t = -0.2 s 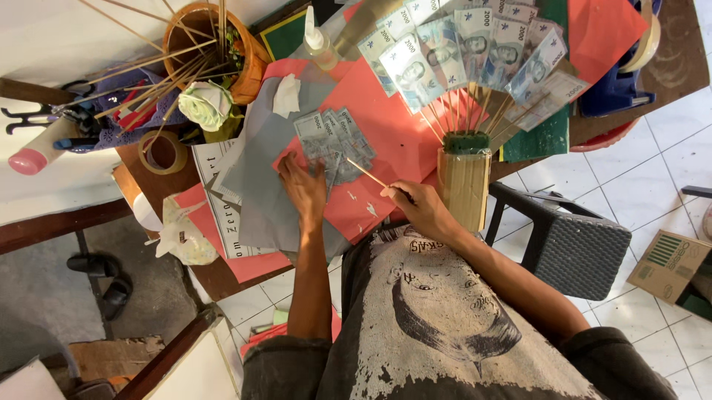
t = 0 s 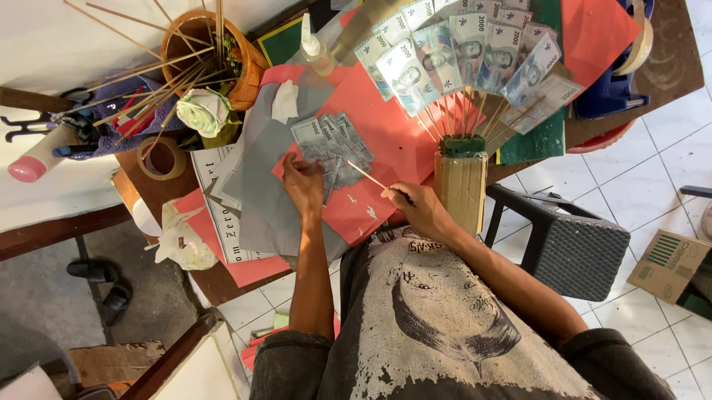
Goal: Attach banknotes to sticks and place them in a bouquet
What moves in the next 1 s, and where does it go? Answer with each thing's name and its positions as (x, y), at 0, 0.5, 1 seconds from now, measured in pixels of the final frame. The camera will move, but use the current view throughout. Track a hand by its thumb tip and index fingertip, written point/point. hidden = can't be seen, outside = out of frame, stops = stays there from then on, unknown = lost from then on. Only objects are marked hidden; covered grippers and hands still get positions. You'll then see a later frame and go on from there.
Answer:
thin wooden stick: (370, 178) (369, 170) (361, 159)
2000 banknote in a plastic sleeve: (314, 142) (317, 151) (339, 150)
left hand: (319, 167)/(296, 156) (317, 166)/(314, 165) (341, 169)/(334, 162)
right hand: (390, 196)/(387, 196) (378, 192)/(381, 191) (364, 178)/(372, 188)

